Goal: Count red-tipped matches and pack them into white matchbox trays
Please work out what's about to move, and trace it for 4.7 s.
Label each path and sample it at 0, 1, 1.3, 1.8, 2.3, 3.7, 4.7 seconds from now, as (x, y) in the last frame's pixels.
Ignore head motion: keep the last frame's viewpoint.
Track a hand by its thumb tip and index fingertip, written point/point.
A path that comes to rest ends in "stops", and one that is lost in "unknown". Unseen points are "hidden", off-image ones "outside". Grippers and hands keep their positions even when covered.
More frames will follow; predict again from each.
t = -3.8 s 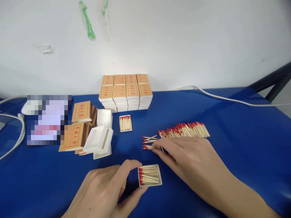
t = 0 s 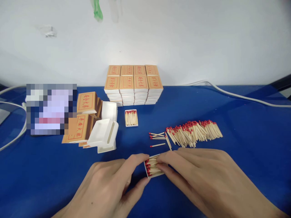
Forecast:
red-tipped match: (168, 142) (169, 142) (169, 142) (155, 171) hidden hidden hidden
small bunch of red-tipped matches: (157, 139) (157, 139) (157, 139) (157, 139) (157, 139) (156, 144) (171, 143)
left hand: (146, 176)/(150, 163) (145, 175)/(149, 162) (143, 174)/(148, 160) (145, 175)/(147, 160) (144, 173)/(149, 158) (146, 175)/(154, 176) (148, 176)/(151, 157)
right hand: (167, 165)/(160, 168) (183, 143)/(179, 147) (184, 145)/(179, 149) (169, 166)/(165, 179) unknown

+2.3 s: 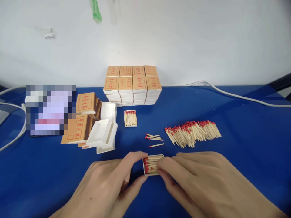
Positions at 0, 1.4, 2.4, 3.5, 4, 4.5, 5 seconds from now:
white tray filled with matches: (154, 165) (157, 169) (156, 169) (156, 169) (155, 165) (145, 173) (147, 189)
small bunch of red-tipped matches: (155, 140) (155, 145) (170, 143) hidden hidden hidden hidden
left hand: (143, 174)/(147, 158) (145, 176)/(152, 176) (147, 176)/(150, 157) (147, 176)/(148, 161) (139, 172)/(149, 153) (149, 187)/(146, 152) outside/(148, 157)

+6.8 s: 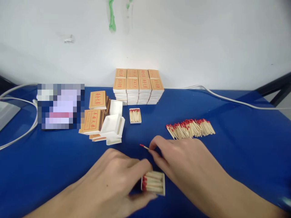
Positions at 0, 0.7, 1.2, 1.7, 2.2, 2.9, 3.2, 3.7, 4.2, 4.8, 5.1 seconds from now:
white tray filled with matches: (153, 183) (152, 166) (153, 166) (154, 166) (156, 155) (153, 149) (154, 148) (153, 128) (147, 115) (145, 115) (144, 113)
pair of red-tipped matches: (146, 148) (151, 163) hidden hidden hidden hidden hidden hidden hidden hidden hidden
left hand: (148, 187)/(146, 181) (145, 174)/(148, 159) (147, 174)/(148, 162) (147, 173)/(147, 162) (140, 159)/(149, 143) (139, 158)/(145, 148) (138, 159)/(144, 151) (137, 159)/(144, 152) (138, 161)/(146, 155) (139, 162)/(145, 158) (142, 171)/(142, 176)
right hand: (156, 149)/(156, 153) (170, 170)/(160, 175) (170, 170)/(162, 179) (166, 168)/(167, 177) (153, 176)/(170, 161) (155, 160)/(161, 143) (159, 161)/(160, 141) (159, 135)/(158, 124) (151, 119)/(149, 111) (150, 122)/(146, 108) (115, 141)/(114, 127)

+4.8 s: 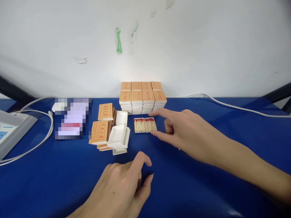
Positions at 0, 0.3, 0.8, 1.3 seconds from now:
empty white matchbox tray: (117, 136) (117, 136) (118, 135) (157, 160)
left hand: (145, 173)/(151, 169) (148, 183)/(149, 189) (149, 189)/(151, 191) (151, 180)/(151, 160)
right hand: (156, 131)/(151, 118) (123, 151)/(122, 137) (127, 143)/(129, 150) (170, 172)/(164, 174)

